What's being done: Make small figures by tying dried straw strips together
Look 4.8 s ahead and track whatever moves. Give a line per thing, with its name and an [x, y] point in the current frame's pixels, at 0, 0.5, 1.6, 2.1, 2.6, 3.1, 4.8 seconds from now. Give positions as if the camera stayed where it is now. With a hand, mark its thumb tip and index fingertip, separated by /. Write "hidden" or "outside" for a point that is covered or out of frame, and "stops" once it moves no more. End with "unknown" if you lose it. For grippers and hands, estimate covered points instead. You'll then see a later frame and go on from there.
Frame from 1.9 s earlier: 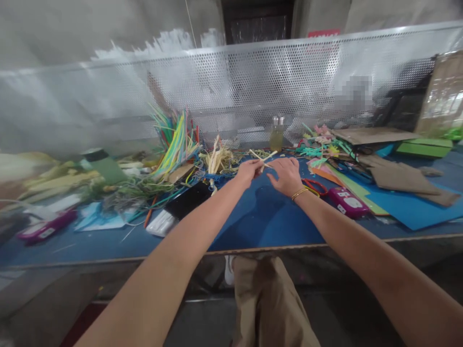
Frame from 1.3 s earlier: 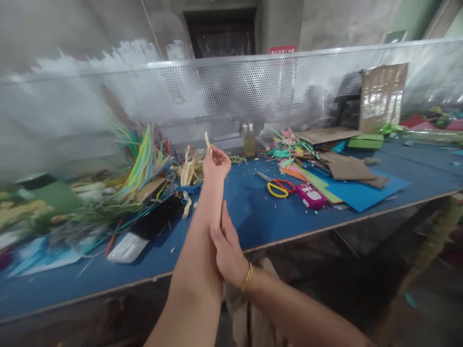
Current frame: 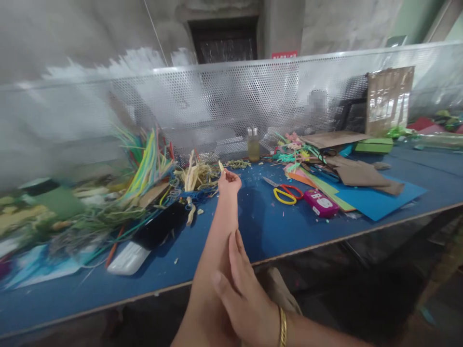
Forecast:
small knotted bunch of dried straw strips: [222, 171] [225, 172] [229, 173] [233, 175] [237, 176] [236, 177] [232, 184]
left hand: [224, 172]/[224, 171] [227, 172]/[226, 173] [229, 173]/[229, 174] [235, 178]/[233, 176] [239, 181]/[238, 177] [238, 180]/[237, 175] [235, 182]/[233, 180]
right hand: [218, 281]/[234, 236] [215, 212]/[235, 187] [234, 179]/[230, 177] [235, 178]/[234, 181] [237, 176]/[240, 179] [235, 177]/[238, 182] [234, 185]/[232, 184]

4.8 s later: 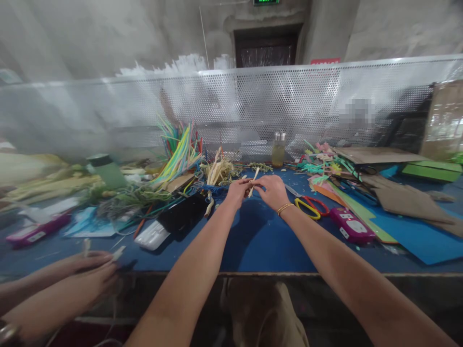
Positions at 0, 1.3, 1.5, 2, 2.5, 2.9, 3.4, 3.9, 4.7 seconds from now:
small knotted bunch of dried straw strips: [252, 185] [260, 181] [261, 181] [260, 180] [259, 178] [258, 177] stops
left hand: [256, 184]/[254, 182] [259, 184]/[259, 180] [260, 184]/[262, 180] [264, 188]/[263, 179] [261, 182]/[257, 177] stops
right hand: [255, 187]/[252, 186] [261, 180]/[262, 184] [261, 179]/[264, 183] [261, 178]/[263, 182] [260, 177]/[261, 182] [265, 176]/[269, 173] [260, 183]/[258, 183] stops

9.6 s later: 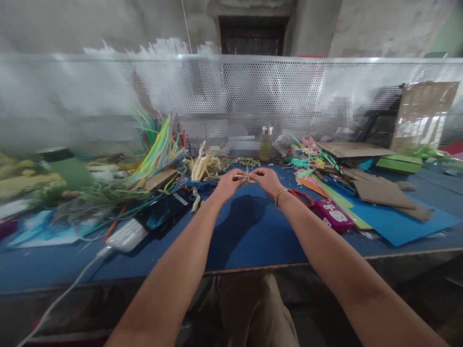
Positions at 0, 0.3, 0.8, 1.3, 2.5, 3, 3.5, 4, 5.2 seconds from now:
right hand: [248, 175]/[249, 178] [249, 177]/[249, 181] [253, 171]/[253, 176] [252, 171]/[251, 175] [246, 179]/[247, 182] [248, 177]/[249, 177] [245, 176]/[243, 176] [255, 157]/[249, 155] [249, 182]/[249, 183]

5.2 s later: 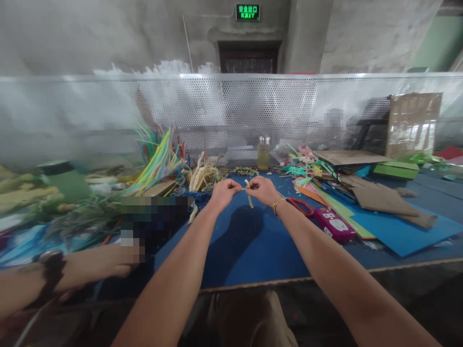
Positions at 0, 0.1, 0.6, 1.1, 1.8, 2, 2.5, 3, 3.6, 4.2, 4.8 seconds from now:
left hand: [242, 189]/[240, 190] [241, 189]/[239, 190] [247, 190]/[248, 188] [249, 190]/[248, 188] [250, 190]/[249, 190] [251, 190]/[250, 193] [250, 192]/[248, 185] [251, 190]/[248, 188] [253, 193]/[252, 190] [250, 187]/[248, 186] [248, 190]/[246, 190]
right hand: [247, 191]/[248, 192] [247, 191]/[248, 191] [248, 191]/[248, 183] [246, 187]/[250, 190] [246, 185]/[249, 189] [248, 184]/[251, 188] [250, 182]/[254, 186] [248, 184]/[248, 183] [252, 178]/[253, 182] [252, 176]/[253, 178] [244, 184]/[244, 187]

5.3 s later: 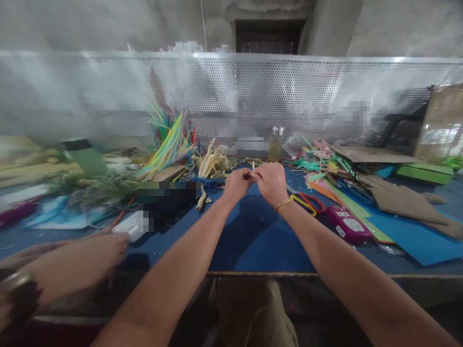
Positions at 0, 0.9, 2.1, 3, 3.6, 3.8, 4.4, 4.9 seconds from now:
right hand: [253, 173]/[253, 177] [265, 170]/[263, 174] [256, 175]/[255, 171] [261, 168]/[258, 174] [259, 170]/[259, 177] [263, 168]/[262, 174] [256, 174]/[255, 177] [260, 171]/[259, 168]

